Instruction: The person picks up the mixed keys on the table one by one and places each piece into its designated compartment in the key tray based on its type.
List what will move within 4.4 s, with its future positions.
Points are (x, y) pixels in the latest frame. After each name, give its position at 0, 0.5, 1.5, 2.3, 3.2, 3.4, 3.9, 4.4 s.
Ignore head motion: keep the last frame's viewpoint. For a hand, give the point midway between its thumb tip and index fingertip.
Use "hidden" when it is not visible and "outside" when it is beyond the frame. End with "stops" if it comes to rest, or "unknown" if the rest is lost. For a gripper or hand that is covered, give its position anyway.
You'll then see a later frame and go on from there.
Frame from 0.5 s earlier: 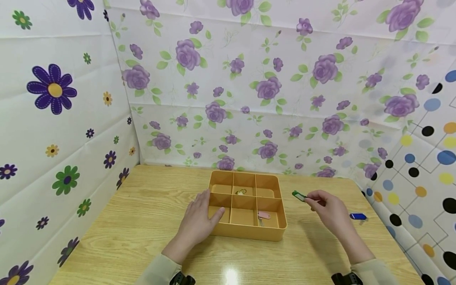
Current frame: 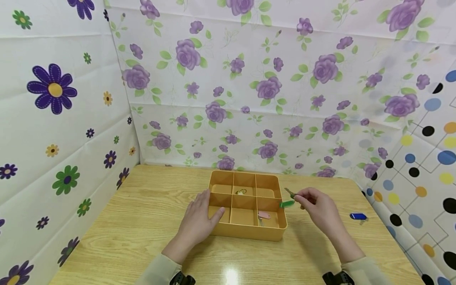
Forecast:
key with green tag: (289, 201) (282, 201) (257, 201) (247, 203) (246, 223) stops
right hand: (291, 195) (281, 195) (255, 195) (246, 203) (257, 199) (261, 198) (271, 196) (279, 195)

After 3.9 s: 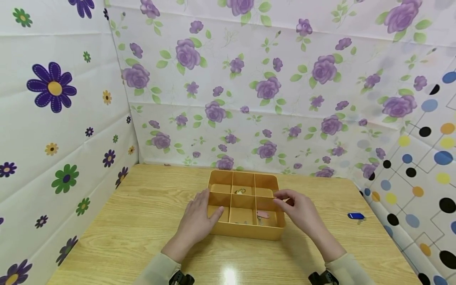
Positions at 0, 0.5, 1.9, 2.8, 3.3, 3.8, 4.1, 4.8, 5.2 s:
right hand: (270, 196) (278, 195) (306, 193) (326, 195) (336, 196) (342, 197) (346, 197) (348, 200) (347, 203)

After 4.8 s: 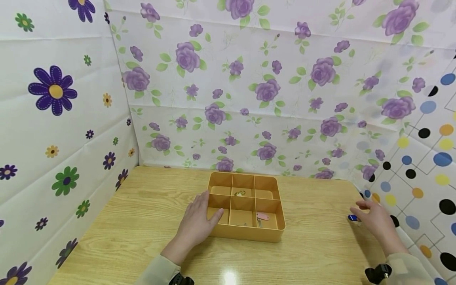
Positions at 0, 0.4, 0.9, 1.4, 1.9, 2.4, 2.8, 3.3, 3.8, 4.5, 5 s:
key with blue tag: (353, 219) (353, 219) (356, 217) (356, 217) (357, 218) (358, 220) (359, 221) (360, 222) (355, 222) (348, 216) (338, 211)
right hand: (348, 201) (347, 205) (347, 210) (347, 213) (347, 215) (350, 216) (354, 221) (354, 222) (349, 221) (341, 216) (331, 209)

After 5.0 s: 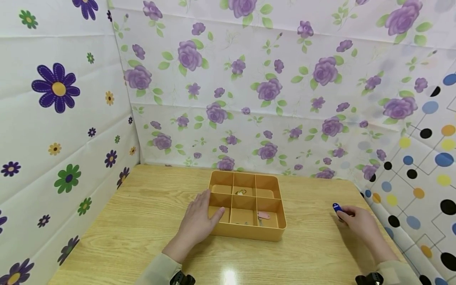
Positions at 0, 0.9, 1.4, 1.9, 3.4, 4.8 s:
key with blue tag: (339, 211) (310, 202) (295, 196) (283, 193) (250, 191) (225, 192)
right hand: (332, 208) (303, 196) (290, 191) (278, 188) (247, 187) (223, 188)

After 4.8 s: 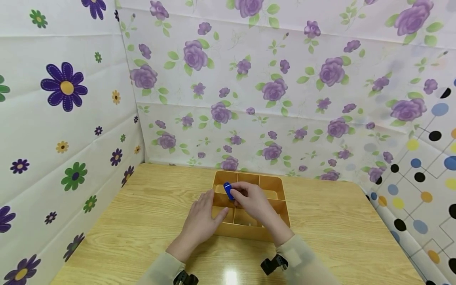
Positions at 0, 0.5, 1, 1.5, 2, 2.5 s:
key with blue tag: (229, 192) (229, 192) (230, 195) (215, 217) stops
right hand: (227, 188) (226, 188) (227, 192) (230, 192) (239, 193) unknown

